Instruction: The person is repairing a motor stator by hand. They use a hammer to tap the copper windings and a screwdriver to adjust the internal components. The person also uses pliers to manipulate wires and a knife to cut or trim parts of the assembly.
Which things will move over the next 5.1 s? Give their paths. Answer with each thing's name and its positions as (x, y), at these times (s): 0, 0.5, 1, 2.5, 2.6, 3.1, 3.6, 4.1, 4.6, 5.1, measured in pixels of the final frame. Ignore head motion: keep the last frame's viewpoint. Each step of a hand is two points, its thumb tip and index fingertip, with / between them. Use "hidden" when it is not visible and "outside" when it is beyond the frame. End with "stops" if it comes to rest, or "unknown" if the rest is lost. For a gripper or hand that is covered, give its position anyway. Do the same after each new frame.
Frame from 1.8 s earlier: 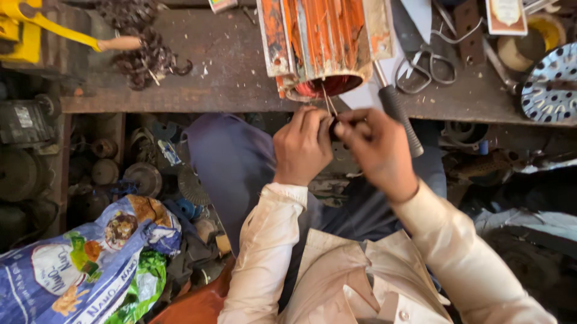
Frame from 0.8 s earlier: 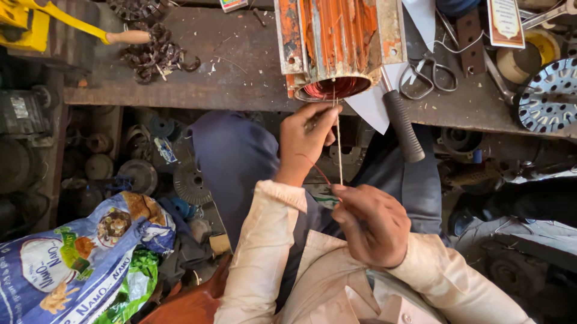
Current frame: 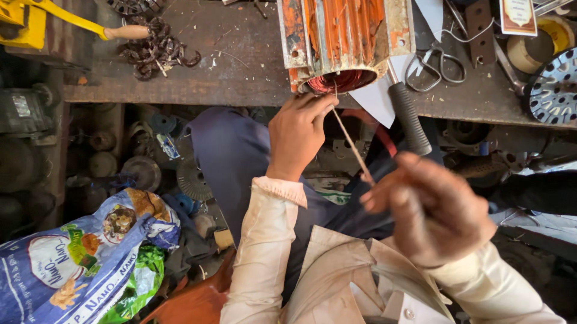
white lacing string with wire needle: (352, 144) (333, 115) (329, 117) (330, 112) (331, 107) (343, 118) (341, 101) (333, 117) (325, 119) (330, 110)
left hand: (327, 109)/(334, 99) (314, 110)/(320, 102) (309, 112)/(316, 104) (311, 107)/(311, 97) (313, 109)/(314, 98) (332, 112)/(335, 100) (332, 120)/(345, 100) (310, 124)/(319, 111) (302, 118)/(307, 109) (311, 106)/(310, 96)
right hand: (403, 186)/(413, 151) (356, 100)/(356, 90) (349, 92)/(351, 91) (358, 91)/(358, 94) (366, 92)/(369, 100) (373, 104)/(370, 93) (355, 101)/(357, 88) (360, 97)/(364, 99) (346, 97)/(336, 89) (345, 89)/(337, 87)

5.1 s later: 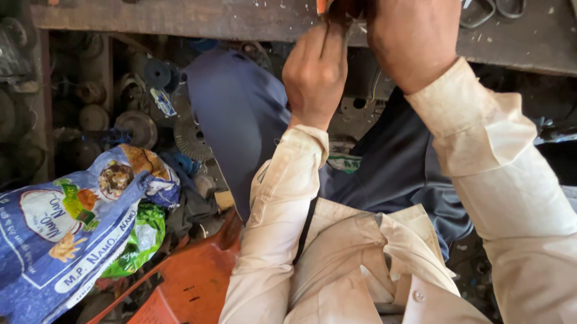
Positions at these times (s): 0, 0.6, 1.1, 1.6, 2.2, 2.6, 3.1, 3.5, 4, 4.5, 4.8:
white lacing string with wire needle: (360, 35) (367, 24) (369, 25) (366, 21) (358, 24) (366, 18) (369, 39) (366, 27) (362, 34) (365, 30) (363, 29)
left hand: (337, 32)/(338, 18) (357, 39)/(353, 35) (360, 44)/(360, 39) (363, 28)/(366, 22) (351, 36)/(359, 24) (364, 38)/(371, 17) (348, 39)/(357, 27) (347, 33)/(355, 33) (348, 43)/(347, 35) (356, 37)/(360, 29) (360, 36)/(362, 37)
right hand: (380, 6)/(371, 4) (410, 35)/(417, 20) (373, 54)/(372, 50) (361, 138)/(371, 136) (369, 48)/(385, 33) (364, 39)/(373, 28) (370, 66)/(364, 65) (370, 42)/(381, 25) (371, 25)/(380, 23) (371, 42)/(369, 39) (379, 41)/(380, 33)

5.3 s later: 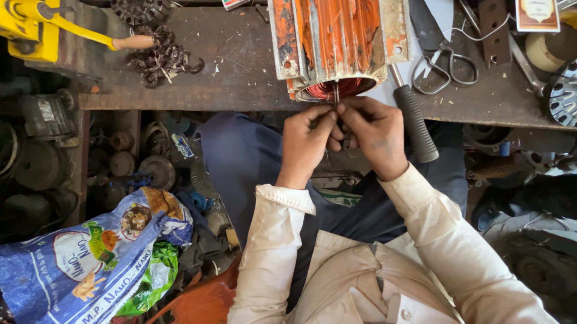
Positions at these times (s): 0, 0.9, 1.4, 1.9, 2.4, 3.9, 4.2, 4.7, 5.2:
white lacing string with wire needle: (336, 97) (341, 98) (333, 95) (330, 105) (327, 107) (330, 108) (328, 104) (343, 110) (337, 101)
left hand: (334, 112)/(340, 110) (336, 105)/(339, 109) (324, 109)/(322, 110) (327, 113)/(328, 116) (318, 112)/(326, 112) (326, 118)/(324, 119) (316, 121)/(310, 117) (328, 111)/(318, 106) (328, 113)/(320, 111)
right hand: (343, 108)/(340, 104) (347, 111)/(350, 107) (338, 116)/(330, 98) (344, 103)/(344, 96) (341, 111)/(340, 102) (344, 111)/(343, 101) (347, 112)/(355, 101) (347, 133)/(350, 116) (373, 116)/(376, 94)

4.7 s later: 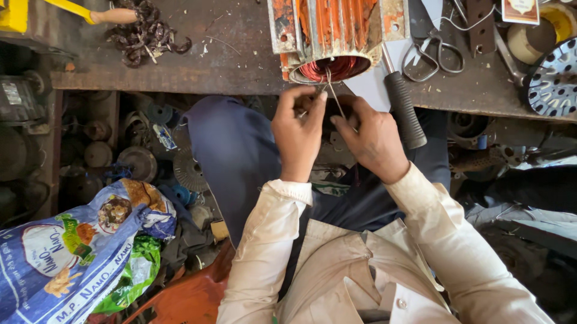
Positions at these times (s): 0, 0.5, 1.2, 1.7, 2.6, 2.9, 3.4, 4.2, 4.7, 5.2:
white lacing string with wire needle: (334, 95) (329, 84) (322, 84) (321, 87) (316, 81) (311, 83) (313, 89) (314, 92) (316, 94) (315, 84)
left hand: (320, 96)/(310, 92) (320, 98)/(312, 96) (313, 91)/(304, 88) (312, 98)/(316, 101) (303, 88)/(296, 91) (309, 89)/(302, 90) (319, 92)/(308, 96) (319, 96)/(308, 98) (306, 106)/(316, 114) (315, 98)/(303, 93)
right hand: (338, 119)/(341, 102) (366, 98)/(370, 76) (348, 95)/(352, 75) (332, 91)/(328, 75) (328, 85)/(327, 71) (324, 84)/(321, 69) (328, 84)/(324, 68) (325, 82)/(322, 71) (333, 89)/(328, 81) (327, 85)/(325, 78)

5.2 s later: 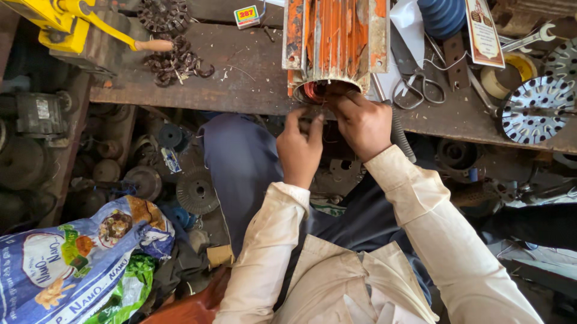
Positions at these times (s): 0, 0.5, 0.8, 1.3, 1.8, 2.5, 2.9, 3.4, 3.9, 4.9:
orange motor stator with copper windings: (334, 40) (334, 40) (334, 40) (334, 40) (334, 40) (334, 40) (334, 40) (334, 40) (334, 40) (350, 11)
white lacing string with wire needle: (321, 105) (321, 114) (319, 108) (301, 103) (331, 101) (329, 104) (316, 101) (316, 96) (307, 99) (319, 86)
left hand: (321, 117)/(310, 113) (317, 125)/(319, 131) (302, 109)/(314, 113) (297, 119)/(310, 132) (316, 106)/(321, 86) (317, 102)/(325, 83) (311, 109)/(309, 101) (316, 113)/(325, 119) (299, 106)/(307, 117) (362, 61)/(313, 30)
right hand: (332, 106)/(330, 100) (333, 105)/(332, 99) (338, 110)/(332, 102) (340, 108)/(333, 100) (336, 117)/(345, 112) (336, 114)/(332, 111) (343, 105)/(335, 88) (342, 107)/(336, 92) (346, 108)/(338, 93) (378, 72)/(372, 50)

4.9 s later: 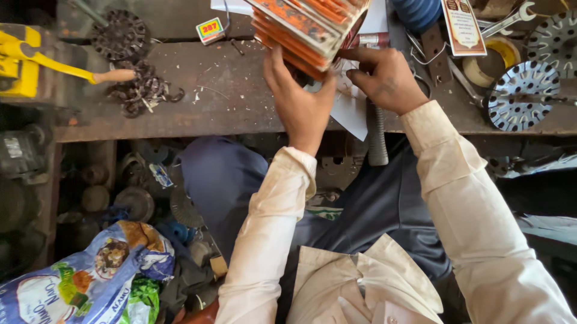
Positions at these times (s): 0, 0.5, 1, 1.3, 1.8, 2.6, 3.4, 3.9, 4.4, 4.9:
orange motor stator with copper windings: (307, 22) (286, 28) (286, 28) (286, 28) (286, 28) (286, 28) (284, 34) (291, 31) (289, 27) (294, 21)
red-faced hammer with black grip: (375, 101) (375, 101) (375, 101) (375, 101) (375, 101) (364, 94) (313, 128) (314, 127) (324, 127) (314, 166)
white lacing string with wire needle: (288, 100) (293, 93) (285, 98) (266, 90) (287, 100) (291, 97) (279, 91) stops
left hand: (329, 69)/(273, 45) (291, 101)/(271, 95) (281, 111)/(291, 114) (258, 99)/(275, 104) (273, 108)/(287, 113) (297, 111)/(278, 103) (298, 98)/(282, 101) (300, 97)/(282, 98) stops
right hand: (349, 77)/(340, 55) (306, 94)/(304, 79) (307, 93)/(305, 84) (313, 93)/(311, 91) (314, 109)/(305, 93) (356, 102)/(370, 81) (324, 155)/(319, 123) (318, 151)/(326, 118) (319, 144)/(332, 112) (325, 176)/(306, 155)

